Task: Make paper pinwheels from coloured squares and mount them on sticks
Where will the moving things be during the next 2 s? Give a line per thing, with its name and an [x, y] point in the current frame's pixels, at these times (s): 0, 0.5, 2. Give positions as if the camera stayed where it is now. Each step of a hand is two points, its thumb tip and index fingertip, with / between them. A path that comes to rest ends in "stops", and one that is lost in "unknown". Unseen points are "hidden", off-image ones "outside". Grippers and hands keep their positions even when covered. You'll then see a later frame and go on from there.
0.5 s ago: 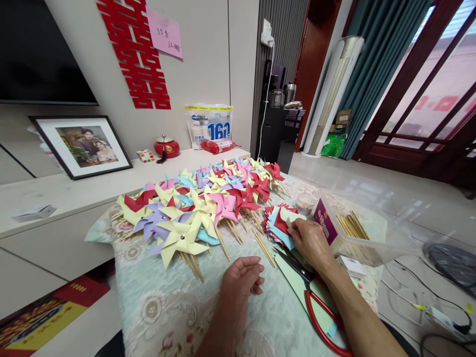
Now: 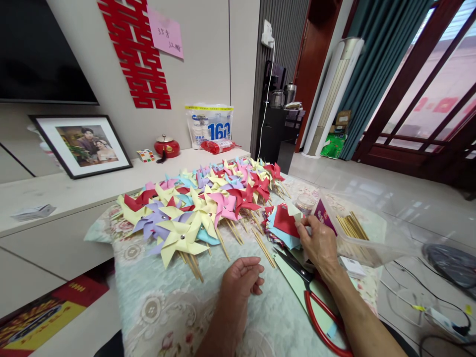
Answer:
pale yellow paper square: [296, 212] [299, 216] [246, 285]
left hand: [261, 267]/[259, 262] [261, 266]/[259, 261] [226, 302]/[235, 272]
right hand: [300, 221]/[302, 228] [306, 222]/[305, 226] [267, 296]/[262, 304]

